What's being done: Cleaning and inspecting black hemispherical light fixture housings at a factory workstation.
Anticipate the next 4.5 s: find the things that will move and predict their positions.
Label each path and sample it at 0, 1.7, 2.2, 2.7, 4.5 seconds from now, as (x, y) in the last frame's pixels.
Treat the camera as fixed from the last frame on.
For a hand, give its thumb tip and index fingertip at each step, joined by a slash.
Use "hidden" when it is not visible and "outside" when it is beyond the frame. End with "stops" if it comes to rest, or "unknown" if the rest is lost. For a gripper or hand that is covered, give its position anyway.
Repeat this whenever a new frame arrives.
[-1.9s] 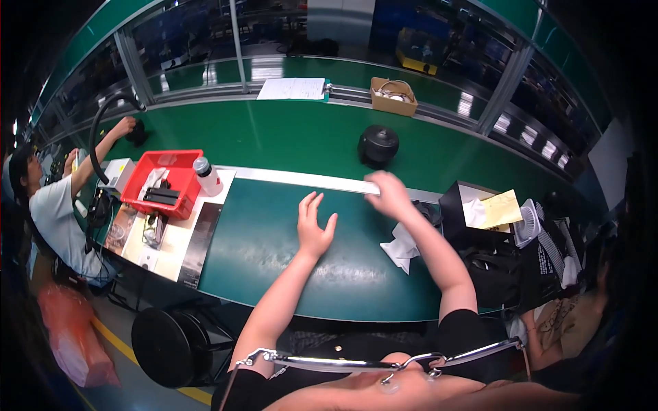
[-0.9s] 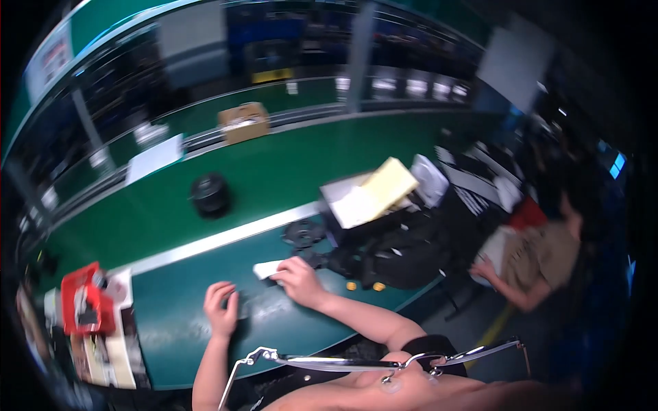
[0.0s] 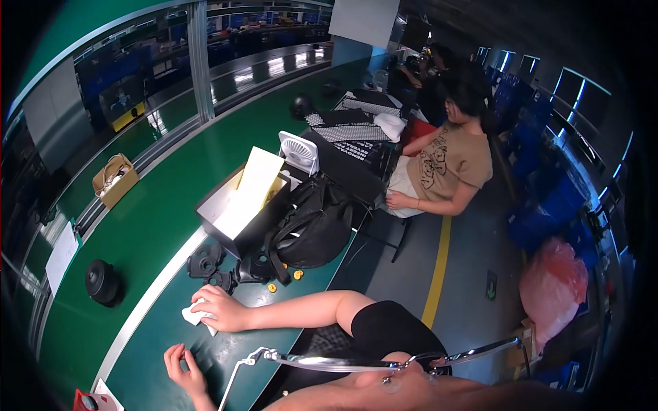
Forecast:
white cleaning cloth: (198, 316) (211, 296) stops
right hand: (205, 321)/(196, 312) (206, 346)/(201, 346) stops

